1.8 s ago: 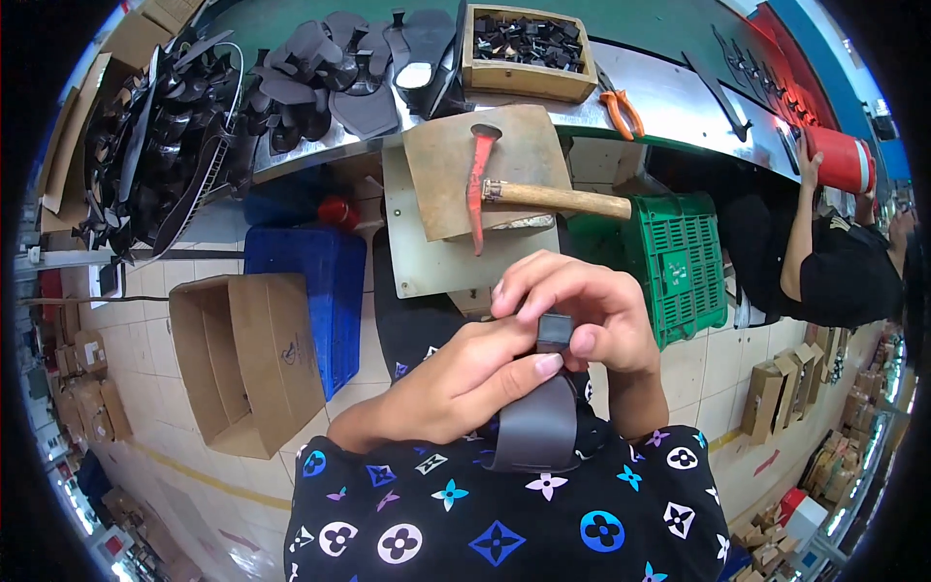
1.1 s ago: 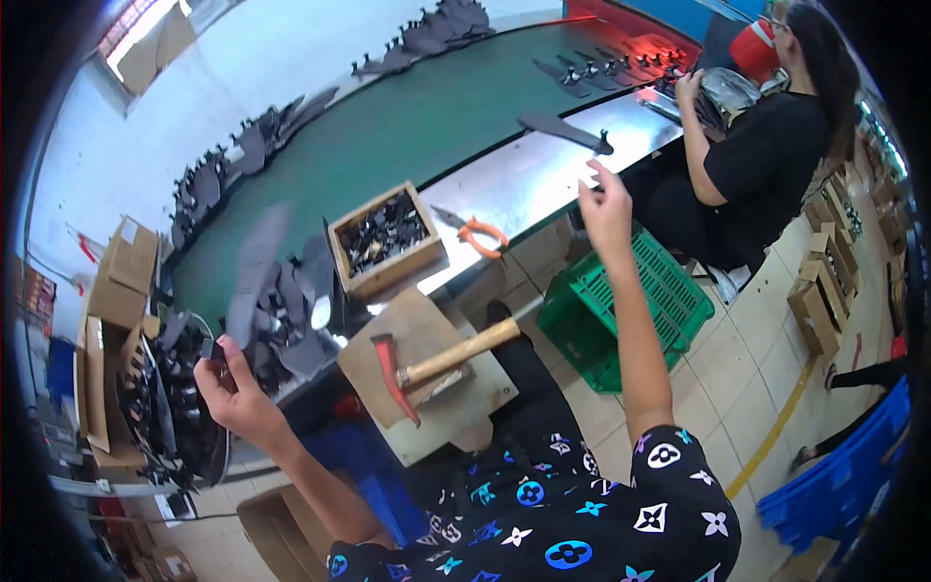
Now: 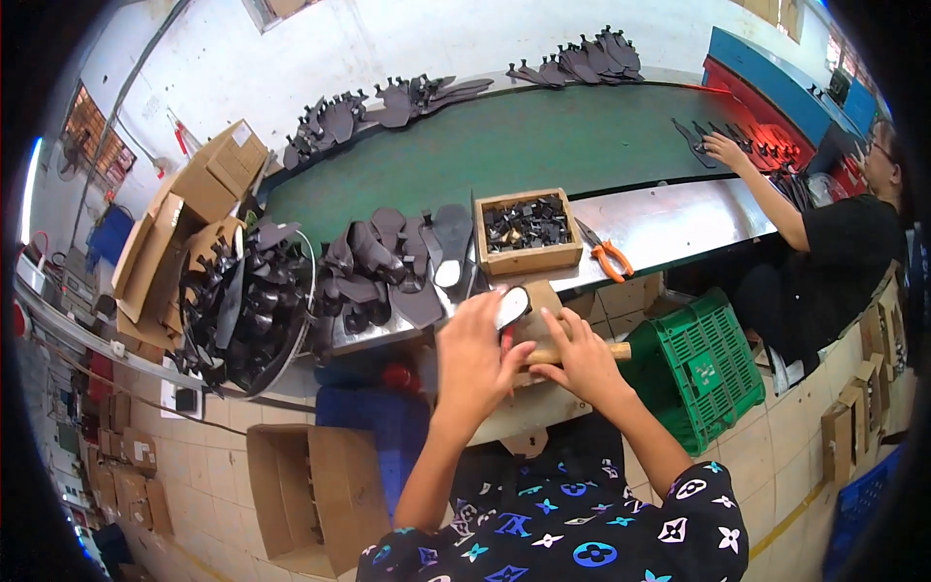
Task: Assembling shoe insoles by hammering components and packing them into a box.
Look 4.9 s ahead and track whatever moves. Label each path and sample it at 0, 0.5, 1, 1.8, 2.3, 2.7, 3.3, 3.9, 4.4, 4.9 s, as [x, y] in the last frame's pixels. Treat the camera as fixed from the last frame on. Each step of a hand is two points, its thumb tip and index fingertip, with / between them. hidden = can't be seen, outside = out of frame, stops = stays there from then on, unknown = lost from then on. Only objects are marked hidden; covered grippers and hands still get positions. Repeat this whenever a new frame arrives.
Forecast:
red-headed hammer with wooden handle: [541, 354] [571, 372] [667, 418] [643, 356] [653, 305] [616, 260] [544, 198] [578, 223] [517, 294] [525, 296]
dark heeled shoe sole: [509, 310] [438, 262] [513, 349] [513, 349] [513, 349] [513, 349] [513, 349] [514, 357] [525, 393] [525, 395]
small black heel tip: hidden hidden hidden hidden [497, 225] [500, 225] [506, 226] [511, 276] [512, 316] [511, 316]
left hand: [522, 342]/[493, 298] [446, 288]/[443, 291] [491, 277]/[484, 253] [482, 234]/[486, 234] [493, 229]/[501, 196] [506, 230]/[513, 192] [508, 235]/[506, 192] [516, 290]/[514, 271] [514, 331]/[506, 314] [515, 328]/[508, 309]
right hand: [536, 370]/[550, 316] [571, 381]/[588, 355] [641, 399]/[647, 380] [621, 352]/[614, 348] [623, 306]/[613, 304] [589, 258]/[582, 253] [519, 228]/[519, 225] [553, 263]/[550, 258] [523, 317]/[519, 303] [533, 322]/[529, 299]

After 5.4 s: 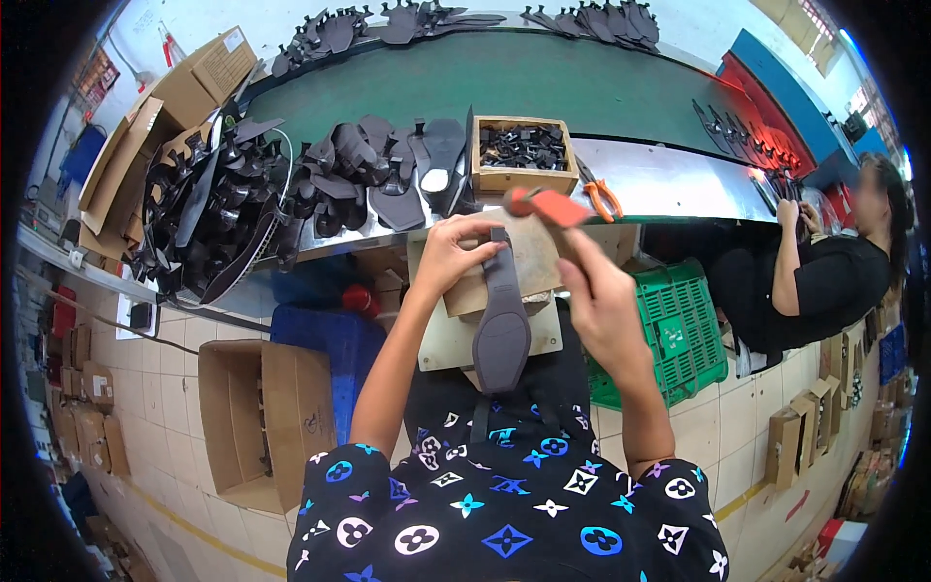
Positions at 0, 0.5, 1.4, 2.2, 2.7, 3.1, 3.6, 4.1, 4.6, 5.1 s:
red-headed hammer with wooden handle: [556, 221] [645, 235] [519, 275] stops
dark heeled shoe sole: [502, 317] [502, 317] [536, 441] [549, 419] [397, 107] [447, 148] stops
small black heel tip: [498, 233] [497, 236] [545, 365] hidden hidden hidden hidden hidden hidden hidden
left hand: [500, 252]/[497, 227] [502, 264]/[490, 217] [545, 392]/[559, 402] [541, 364]/[538, 372] [388, 151]/[367, 151] [399, 315]/[380, 299] [444, 363]/[414, 355] [436, 334]/[405, 320] [430, 330]/[423, 329] [417, 348]/[412, 344]
right hand: [568, 272]/[570, 236] [582, 271]/[582, 236] [563, 357]/[526, 345] [534, 350]/[517, 340] unknown

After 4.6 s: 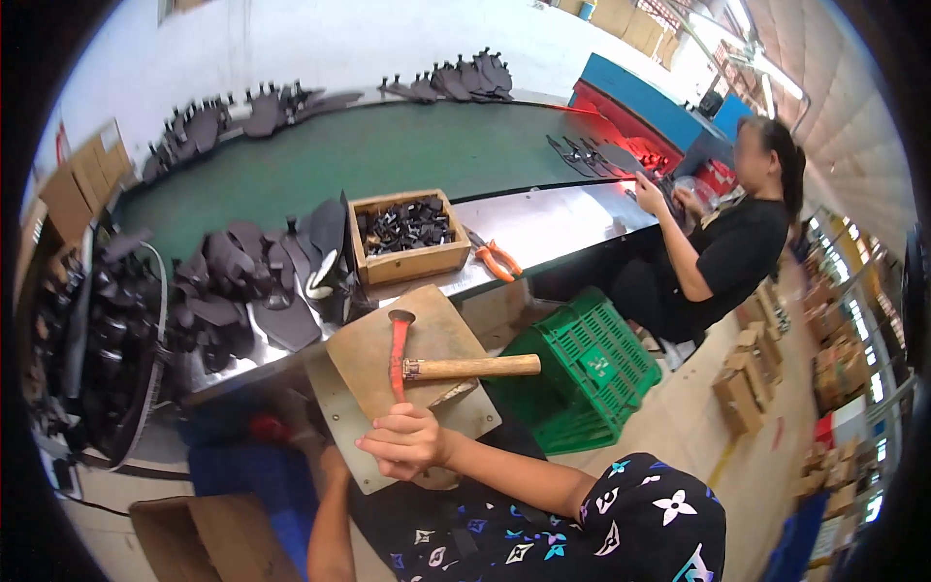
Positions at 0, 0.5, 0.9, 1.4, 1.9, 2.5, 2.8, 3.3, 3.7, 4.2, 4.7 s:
red-headed hammer with wooden handle: [441, 368] [441, 368] [441, 368] [441, 368] [441, 368] [441, 368] [441, 368] [441, 368] [441, 368] [441, 368] [559, 429]
dark heeled shoe sole: hidden [565, 212] [565, 212] [565, 212] [565, 212] [565, 212] [565, 212] [552, 198] [541, 213] [447, 453] [441, 426]
left hand: [352, 443]/[344, 443] [346, 466]/[339, 462] [298, 492]/[294, 489] [254, 428]/[249, 422] [239, 282]/[241, 315] [217, 231]/[211, 287] [275, 256]/[297, 285] [410, 340]/[420, 342] [417, 343]/[422, 341] [400, 394]/[352, 319] [408, 371]/[368, 330]
right hand: [381, 449]/[363, 442] [387, 439]/[368, 439] [448, 257]/[439, 224] [511, 190]/[511, 195] [524, 208]/[504, 198] [454, 165]/[462, 208] [464, 155]/[441, 169] [544, 232]/[550, 210] [545, 190]/[542, 185] [446, 398]/[447, 321] [544, 452]/[552, 459]

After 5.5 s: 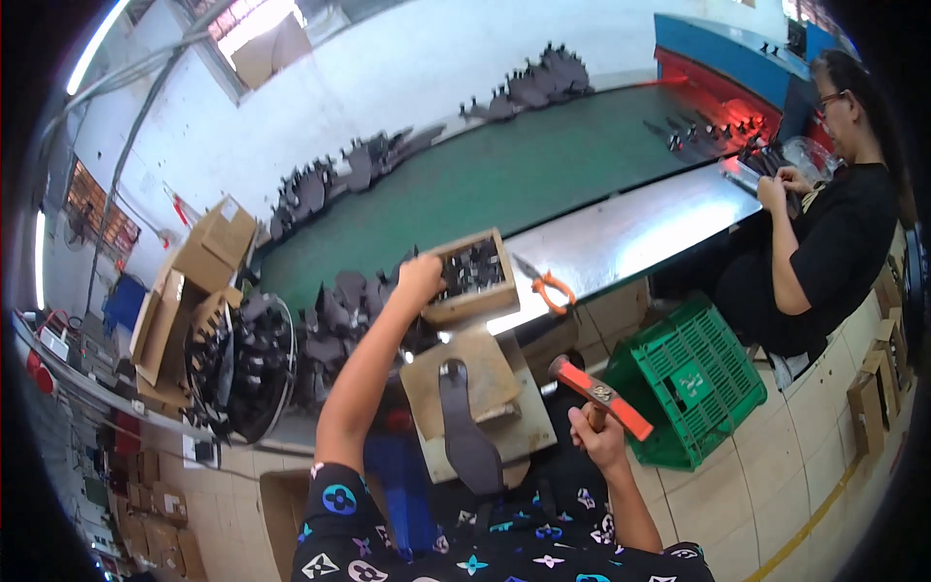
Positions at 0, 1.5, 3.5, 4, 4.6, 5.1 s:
red-headed hammer with wooden handle: [599, 403] [472, 311] [481, 367] [463, 400] stops
dark heeled shoe sole: [465, 429] [479, 431] [502, 426] [493, 526] [499, 544] [536, 505]
small black heel tip: hidden [456, 353] hidden [455, 465] [460, 493] hidden
left hand: [436, 279]/[431, 275] [463, 375]/[455, 356] [467, 389]/[458, 356] [454, 485]/[467, 492] [465, 514]/[490, 516] [496, 461]/[505, 459]
right hand: [574, 410]/[584, 428] [460, 362]/[462, 351] [487, 408]/[490, 393] [477, 427]/[469, 408] [455, 510]/[438, 496] [489, 452]/[482, 447]

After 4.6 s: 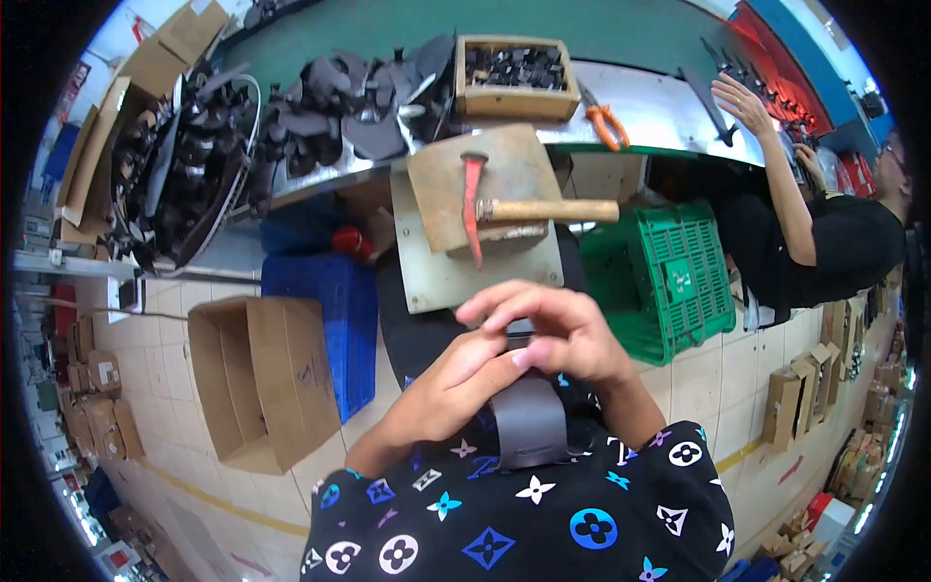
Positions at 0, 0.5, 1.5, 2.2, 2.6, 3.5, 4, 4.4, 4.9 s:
dark heeled shoe sole: [432, 70] [432, 70] [421, 63] [318, 116] [252, 188] [266, 277] [314, 368] [338, 439] [293, 475]
dark heeled shoe sole: [527, 407] [574, 355] [242, 197] [294, 224] [276, 203] [311, 325] [328, 377] [347, 440] [305, 474]
left hand: [525, 364]/[540, 369] [556, 292]/[548, 293] [265, 245]/[283, 227] [320, 255]/[324, 221] [333, 275]/[333, 220] [291, 293]/[317, 273] [356, 387]/[361, 372] [345, 476]/[350, 459] [301, 504]/[304, 487]
right hand: [527, 356]/[490, 334] [556, 278]/[537, 271] [427, 104]/[448, 76] [340, 196]/[360, 180] [287, 225]/[297, 226] [312, 306]/[316, 299] [286, 356]/[254, 350] [325, 426]/[324, 418] [280, 464]/[284, 447]

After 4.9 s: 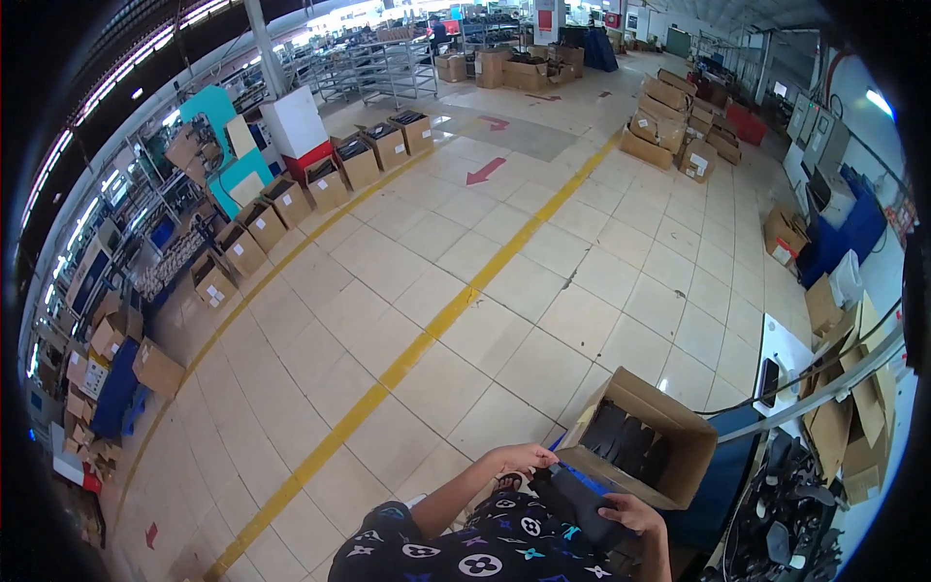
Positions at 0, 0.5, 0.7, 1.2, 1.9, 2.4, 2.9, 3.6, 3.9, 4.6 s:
dark heeled shoe sole: [582, 502] [627, 467] [615, 454] [590, 445] [618, 441] hidden hidden hidden hidden hidden
dark heeled shoe sole: [573, 502] [622, 469] [611, 456] [586, 443] [615, 440] hidden hidden hidden hidden hidden
left hand: [555, 463]/[560, 469] [564, 477]/[563, 468] [561, 514]/[567, 517] [477, 522]/[474, 525] [474, 515]/[471, 517] [490, 474]/[487, 477] [566, 505]/[560, 505] outside outside [783, 573]/[777, 570]
right hand: [598, 511]/[600, 505] [635, 467]/[637, 463] [623, 454]/[620, 452] [596, 447]/[599, 447] [606, 447]/[614, 444] [634, 511]/[635, 512] outside outside outside outside

